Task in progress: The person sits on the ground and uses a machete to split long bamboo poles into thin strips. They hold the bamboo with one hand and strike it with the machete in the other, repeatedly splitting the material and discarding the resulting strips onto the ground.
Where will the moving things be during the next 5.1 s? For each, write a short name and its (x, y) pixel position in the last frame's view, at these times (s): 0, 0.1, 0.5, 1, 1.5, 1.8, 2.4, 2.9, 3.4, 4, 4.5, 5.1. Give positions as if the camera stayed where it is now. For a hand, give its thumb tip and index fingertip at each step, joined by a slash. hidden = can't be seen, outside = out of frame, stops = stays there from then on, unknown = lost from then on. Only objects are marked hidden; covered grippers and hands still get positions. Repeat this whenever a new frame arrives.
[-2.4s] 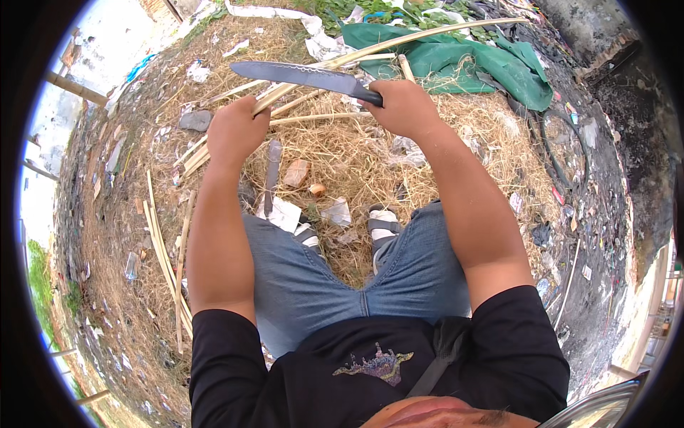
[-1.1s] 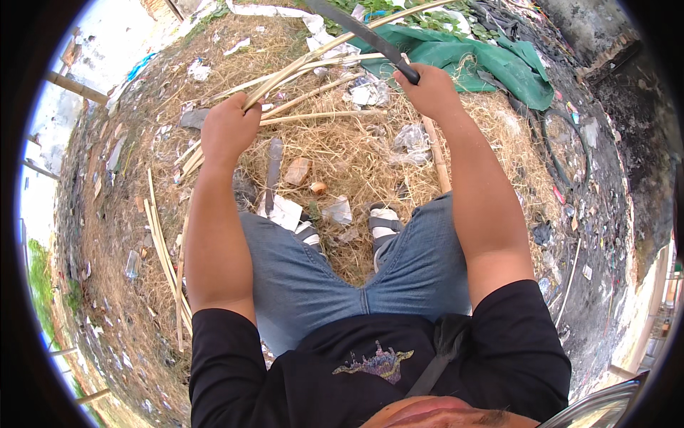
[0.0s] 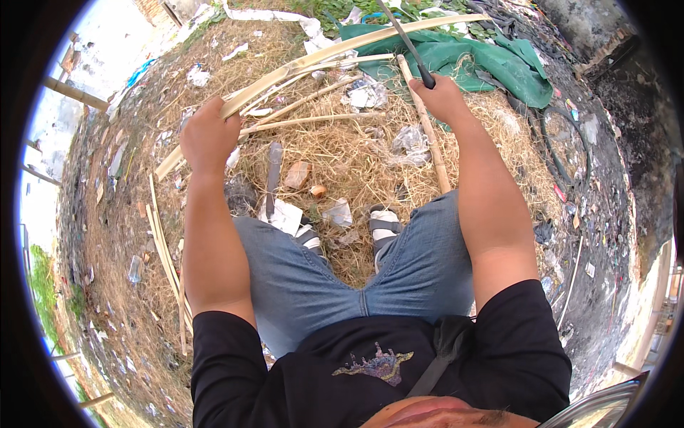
black-handled machete: (404, 37) (376, 38) (411, 38) (441, 40) (347, 37) (330, 62) (332, 60) (392, 36) (376, 33) (322, 57) (315, 58) (315, 57)
left hand: (231, 112)/(222, 115) (233, 114)/(223, 117) (226, 112)/(217, 114) (226, 109)/(218, 113) (240, 115)/(231, 121) (247, 116)/(237, 124) (250, 115)/(243, 120) (241, 117)/(232, 121) (237, 113)/(229, 121) (233, 117)/(226, 120) (237, 111)/(230, 116) (238, 111)/(231, 116)
right hand: (409, 82)/(420, 91) (394, 86)/(408, 94) (412, 83)/(423, 92) (428, 76)/(437, 87) (379, 80)/(394, 82) (374, 100)/(383, 99) (372, 96)/(385, 93) (401, 78)/(417, 76) (395, 63)/(408, 76) (367, 86)/(385, 89) (356, 94)/(376, 90) (358, 91)/(377, 91)

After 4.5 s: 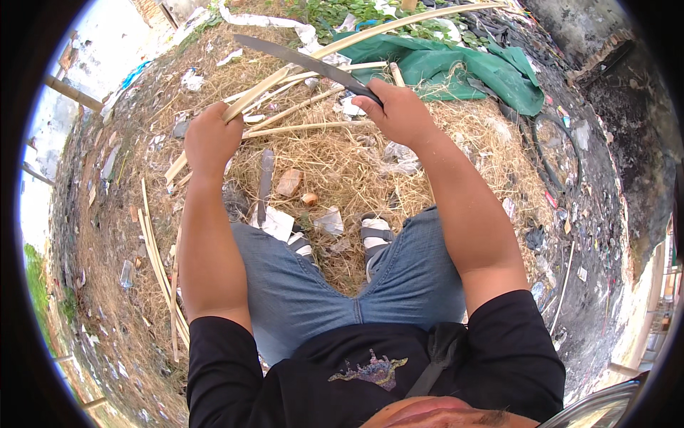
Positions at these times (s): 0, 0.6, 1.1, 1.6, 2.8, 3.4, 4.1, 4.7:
black-handled machete: (314, 64) (314, 63) (319, 59) (350, 55) (308, 73) (290, 87) (319, 70) (294, 82)
long split bamboo strip: (303, 62) (302, 61) (305, 61) (312, 78) (302, 67) (301, 74) (302, 63) (298, 69)
right hand: (354, 102)/(373, 98) (356, 98)/(375, 98) (354, 96)/(373, 98) (373, 91)/(388, 97) (345, 107)/(365, 108) (346, 107)/(358, 105) (368, 103)/(375, 99) (352, 109)/(359, 104)

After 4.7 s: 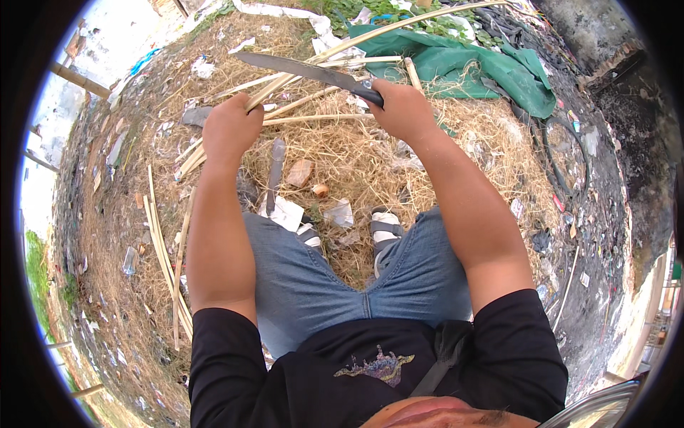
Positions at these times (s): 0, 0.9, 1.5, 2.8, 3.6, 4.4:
black-handled machete: (312, 72) (362, 45) (327, 66) (356, 41) (386, 37) (377, 42)
long split bamboo strip: (317, 59) (322, 62) (320, 61) (315, 57) (313, 55) (304, 51)
left hand: (258, 106)/(248, 112) (251, 109)/(243, 112) (252, 104)/(243, 106) (245, 103)/(237, 107) stops
right hand: (371, 102)/(378, 97) (394, 86)/(405, 88) (376, 93)/(390, 92) (392, 85)/(402, 87) (402, 76)/(413, 80) (396, 83)/(406, 85)

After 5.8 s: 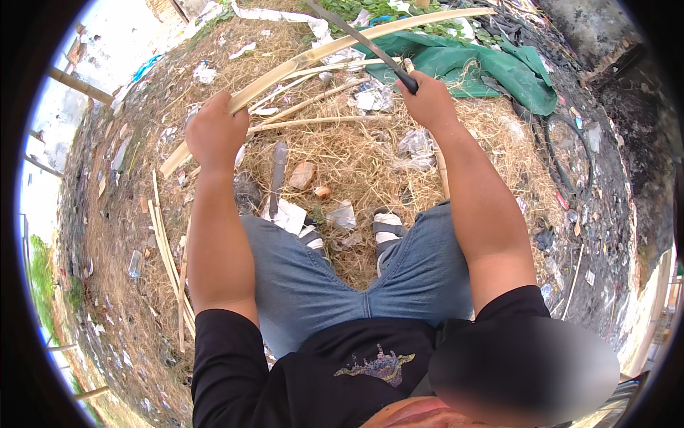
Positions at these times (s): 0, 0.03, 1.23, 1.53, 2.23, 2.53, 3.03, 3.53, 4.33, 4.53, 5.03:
black-handled machete: (367, 42) (365, 44) (361, 46) (342, 43) (356, 59) (331, 56) (332, 61) (332, 52) (313, 78) (299, 92) (325, 74)
long split bamboo strip: (308, 58) (308, 56) (316, 53) (310, 48) (322, 52) (312, 49) (324, 65) (317, 61) (325, 71) (322, 78) (326, 71)
left hand: (237, 106)/(229, 111) (237, 107)/(228, 111) (243, 106)/(236, 110) (239, 105)/(231, 110) (250, 103)/(241, 109) (252, 107)/(245, 114) (264, 113)/(257, 115) (266, 112)/(257, 119) (277, 116)/(268, 121) stops
right hand: (396, 84)/(403, 86) (394, 86)/(401, 88) (403, 86)/(409, 87) (387, 85)/(395, 85) (405, 91)/(409, 89) (373, 92)/(385, 92) (370, 101)/(383, 102) (370, 95)/(381, 95) (367, 105)/(375, 102) (369, 105)/(374, 101) (377, 99)/(383, 96)

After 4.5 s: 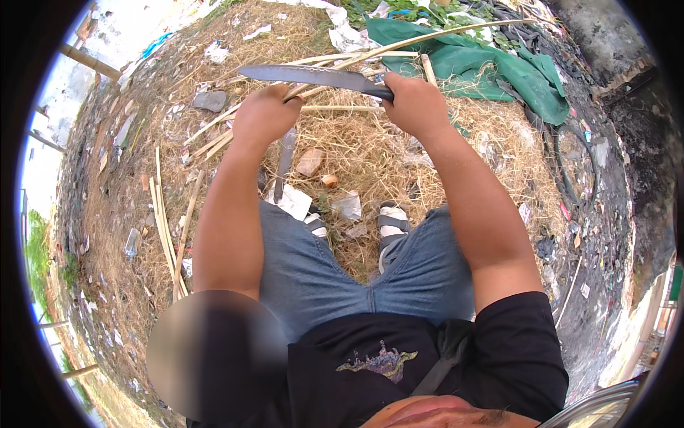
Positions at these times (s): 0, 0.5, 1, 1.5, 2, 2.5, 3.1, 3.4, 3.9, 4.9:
black-handled machete: (320, 76) (348, 60) (347, 63) (317, 85) (311, 89) (330, 64) (428, 25) (363, 42) (385, 42) (402, 27)
long split bamboo strip: (345, 64) (351, 58) (351, 58) (341, 68) (343, 61) (342, 58) (345, 43) (349, 41) (349, 46) (372, 69)
left hand: (296, 98)/(287, 101) (295, 96)/(284, 100) (295, 96)/(285, 98) (288, 103)/(277, 106) (291, 100)/(278, 106) (285, 101)/(277, 105) (267, 90)/(257, 90) (272, 86)/(263, 85) (268, 91)/(258, 91) (326, 76)/(309, 33)
right hand: (391, 96)/(396, 94) (399, 91)/(406, 89) (401, 93)/(405, 91) (361, 112)/(381, 107) (363, 104)/(380, 98) (375, 92)/(393, 89) (424, 70)/(437, 78) (420, 80)/(431, 80) (407, 81)/(418, 86) (409, 87)/(413, 90)

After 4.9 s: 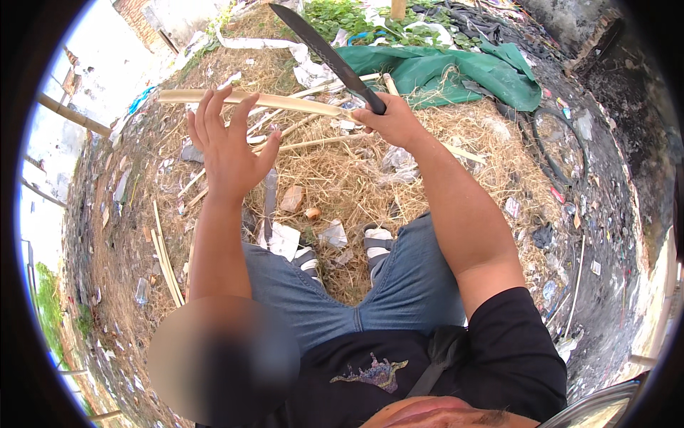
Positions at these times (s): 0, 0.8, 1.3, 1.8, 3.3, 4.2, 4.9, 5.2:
black-handled machete: (333, 60) (336, 65) (250, 112) (254, 136) (270, 150) (306, 154) (264, 146) (241, 148)
long split bamboo strip: (315, 107) (240, 131) (213, 146) (225, 144) (222, 147) (236, 141) (222, 149) (217, 151)
left hand: (268, 127)/(242, 95) (96, 114)/(155, 99) (97, 153)/(146, 124) (86, 157)/(136, 130) (93, 176)/(135, 137) (101, 131)/(147, 118) (96, 170)/(136, 140) (96, 178)/(137, 143)
right hand: (351, 115)/(358, 116) (346, 114)/(357, 119) (275, 149)/(280, 164) (284, 168)/(286, 181) (278, 182)/(282, 197) (305, 187)/(304, 203) (274, 183)/(275, 196) (261, 190)/(269, 199)

